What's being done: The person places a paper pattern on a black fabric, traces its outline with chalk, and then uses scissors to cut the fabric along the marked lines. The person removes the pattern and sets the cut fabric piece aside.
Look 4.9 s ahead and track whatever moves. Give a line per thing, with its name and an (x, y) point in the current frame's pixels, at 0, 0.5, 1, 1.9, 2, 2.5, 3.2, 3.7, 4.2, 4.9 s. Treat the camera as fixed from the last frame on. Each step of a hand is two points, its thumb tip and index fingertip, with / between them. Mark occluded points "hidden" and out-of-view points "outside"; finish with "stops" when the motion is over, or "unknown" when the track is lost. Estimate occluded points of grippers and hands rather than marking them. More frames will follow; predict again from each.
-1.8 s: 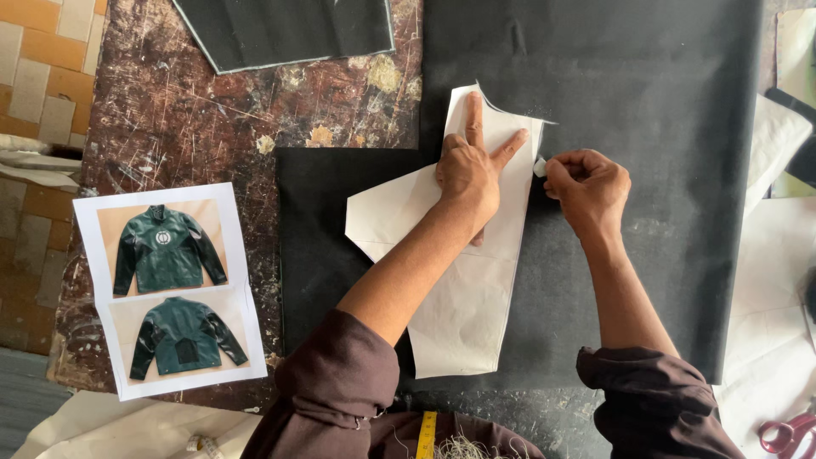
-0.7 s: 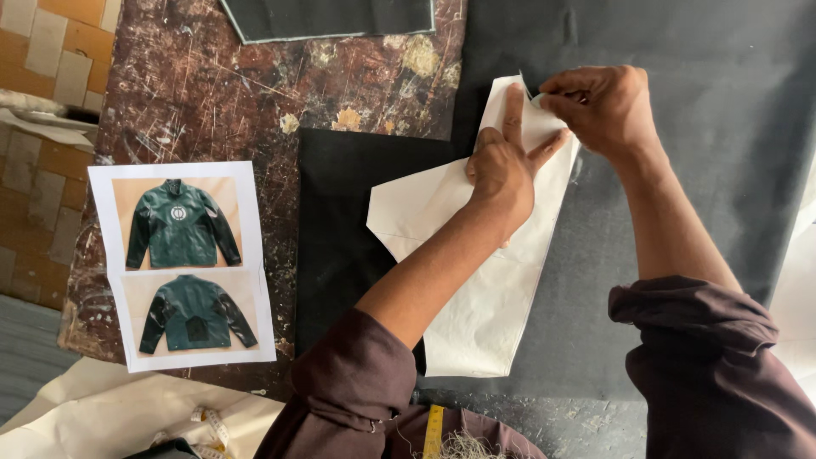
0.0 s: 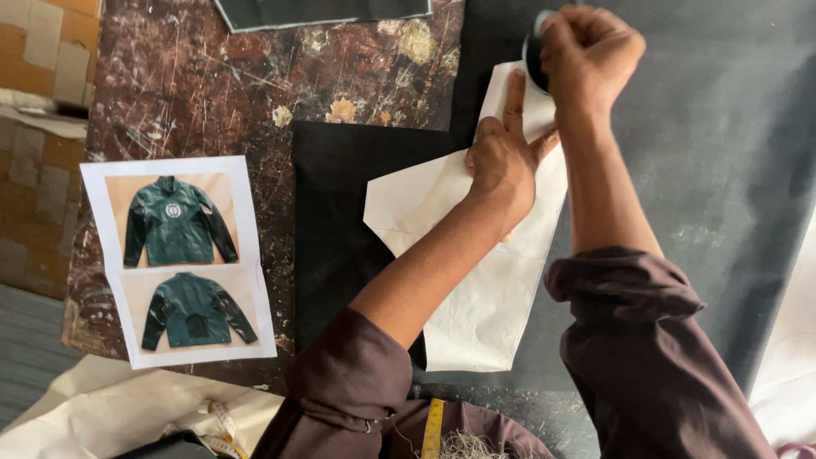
tailor's chalk: (543, 22) hidden hidden (576, 152) (573, 169) (574, 178) (550, 269) (519, 351) (524, 367) (499, 330)
left hand: (479, 202)/(557, 124) (498, 236)/(573, 107) (514, 252)/(555, 138) (514, 260)/(562, 126) (513, 259)/(561, 125) (516, 260)/(562, 126) (511, 259)/(557, 130) (507, 259)/(553, 133) (515, 259)/(556, 135) (534, 241)/(553, 183)
right hand: (557, 17)/(557, 16) (542, 297)/(527, 277) (542, 288)/(531, 265) (582, 148)/(587, 145) (576, 170)/(581, 167) (579, 180)/(584, 174) (551, 274)/(558, 262) (515, 352)/(522, 345) (519, 365)/(525, 357) (498, 333)/(498, 322)

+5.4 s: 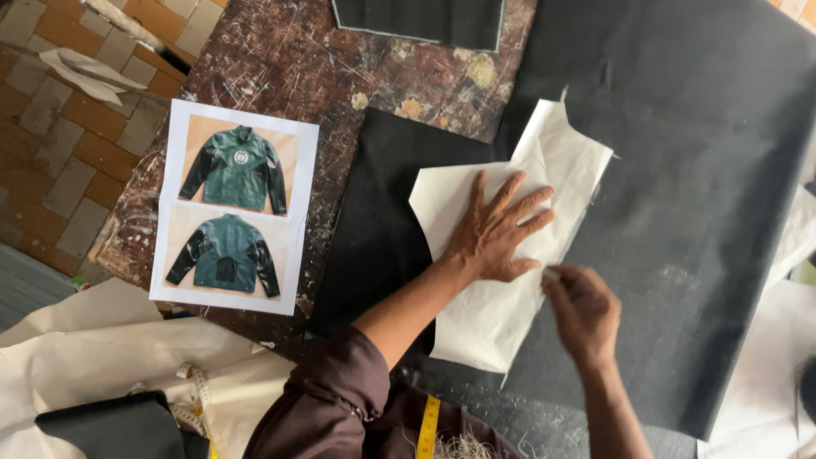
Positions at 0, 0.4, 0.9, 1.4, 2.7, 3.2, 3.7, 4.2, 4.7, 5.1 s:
tailor's chalk: (549, 274) (506, 144) (510, 110) (503, 130) (568, 196) (550, 203) (424, 209) (428, 214) (458, 223) (485, 232)
left hand: (537, 268)/(547, 212) (542, 264)/(547, 210) (540, 256)/(549, 198) (538, 255)/(550, 198) (526, 241)/(538, 199) (485, 274)/(488, 231) (492, 274)/(500, 237) (497, 273)/(503, 236) (495, 271)/(496, 223) (488, 203)/(492, 178)
right hand: (546, 283)/(550, 269) (509, 139)/(512, 135) (516, 107)/(519, 107) (511, 136)/(502, 124) (573, 195)/(577, 191) (557, 202)/(565, 200) (436, 212)/(423, 204) (441, 211)/(417, 203) (464, 123)/(456, 128) (483, 233)/(483, 216)

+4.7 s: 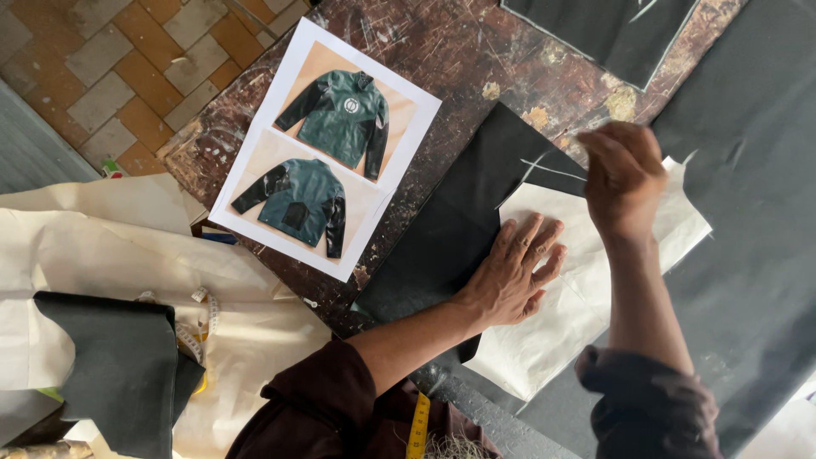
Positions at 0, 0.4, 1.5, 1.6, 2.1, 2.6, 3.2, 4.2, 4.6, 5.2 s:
tailor's chalk: (533, 235) (557, 254) (489, 255) (490, 262) (481, 310) (452, 380) (535, 364) (521, 367) (518, 362) (525, 361)
left hand: (544, 290)/(562, 244) (554, 219)/(564, 193) (547, 218)/(557, 197) (549, 217)/(560, 191) (553, 217)/(561, 186) (556, 212)/(553, 190) (523, 295)/(595, 216) (501, 329)/(558, 291) stops
right hand: (590, 137)/(582, 140) (554, 253)/(562, 237) (487, 255)/(496, 245) (488, 267)/(498, 257) (480, 313)/(489, 305) (455, 388)/(463, 378) (536, 368)/(538, 360) (522, 372)/(528, 363) (520, 369)/(524, 362) (529, 367)/(530, 361)

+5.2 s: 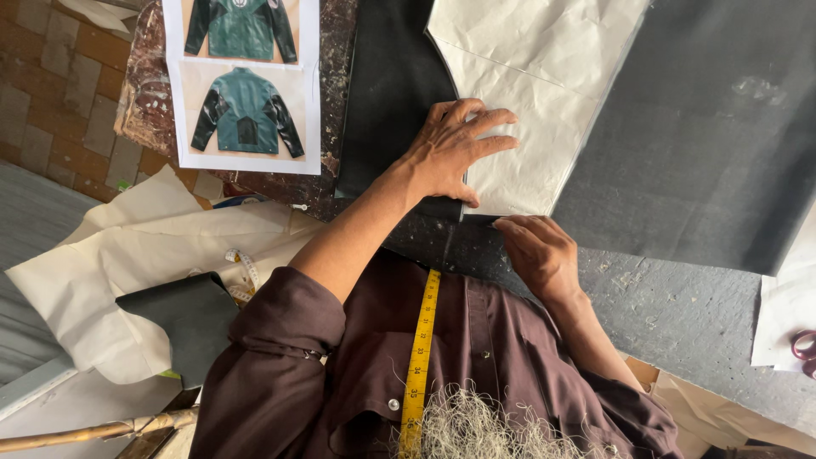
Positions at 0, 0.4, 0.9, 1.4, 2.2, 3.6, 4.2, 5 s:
tailor's chalk: (497, 226) (554, 232) (501, 224) (445, 239) (523, 175) hidden hidden (638, 86)
left hand: (472, 210)/(514, 143) (471, 210)/(516, 146) (470, 210)/(512, 145) (464, 207)/(508, 142) (455, 212)/(493, 143) (603, 7)/outside (602, 1)/outside outside
right hand: (506, 231)/(501, 223) (555, 234)/(554, 228) (506, 229)/(504, 219) (463, 242)/(453, 232) (526, 182)/(525, 173) (519, 160)/(521, 147) (530, 166)/(531, 150) (622, 65)/(626, 51)

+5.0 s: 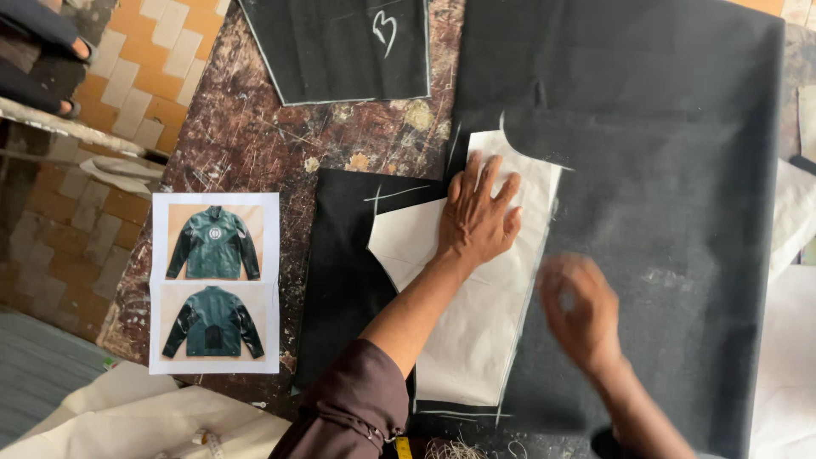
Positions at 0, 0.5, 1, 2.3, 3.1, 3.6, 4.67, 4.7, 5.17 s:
white paper pattern: (464, 265) (464, 265) (464, 265) (464, 265) (464, 265) (464, 265) (464, 265) (464, 265) (558, 323)
tailor's chalk: (565, 300) (476, 134) (525, 103) (550, 123) (471, 135) (474, 122) (611, 441) (612, 452) hidden
left hand: (514, 213)/(513, 176) (520, 223)/(519, 181) (515, 218)/(520, 171) (517, 220)/(521, 171) (519, 219)/(514, 174) (516, 215)/(508, 168) (462, 224)/(440, 183) (454, 229)/(425, 187) (480, 282)/(483, 282)
right hand: (548, 280)/(547, 273) (484, 138)/(480, 125) (527, 103)/(531, 89) (560, 131)/(562, 115) (478, 133)/(475, 121) (474, 126)/(473, 114) (614, 417)/(601, 412) (614, 428)/(601, 423) (558, 352)/(633, 330)

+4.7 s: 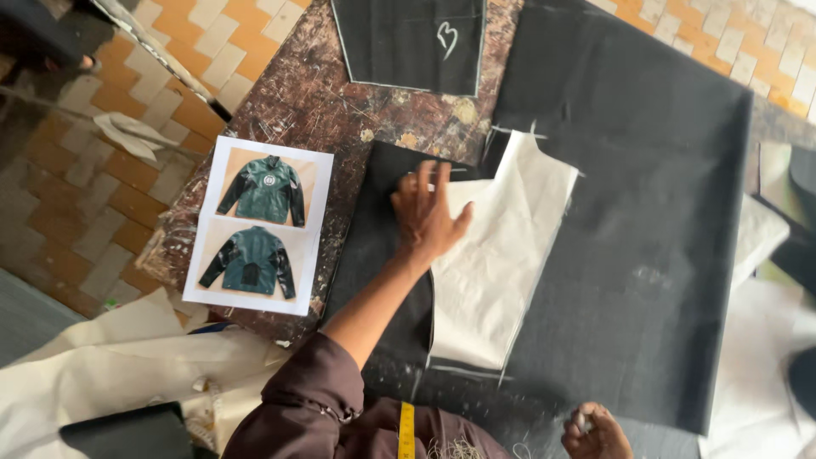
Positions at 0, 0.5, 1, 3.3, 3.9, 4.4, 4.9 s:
white paper pattern: (490, 247) (552, 296) (592, 340) (777, 436) hidden hidden hidden
large black fabric sheet: (584, 223) (584, 223) (584, 223) (555, 178) (552, 182) (476, 118) (543, 194)
left hand: (468, 208)/(449, 169) (487, 256)/(490, 256) (371, 245)/(341, 232) (309, 260)/(308, 256) (333, 271)/(326, 265) (251, 81)/(232, 71) (332, 269)/(323, 260)
right hand: (586, 401)/(574, 398) (547, 325)/(610, 312) (586, 358)/(611, 359) (793, 436)/(800, 433) (670, 321)/(675, 327) (692, 329)/(691, 335) (674, 321)/(678, 329)

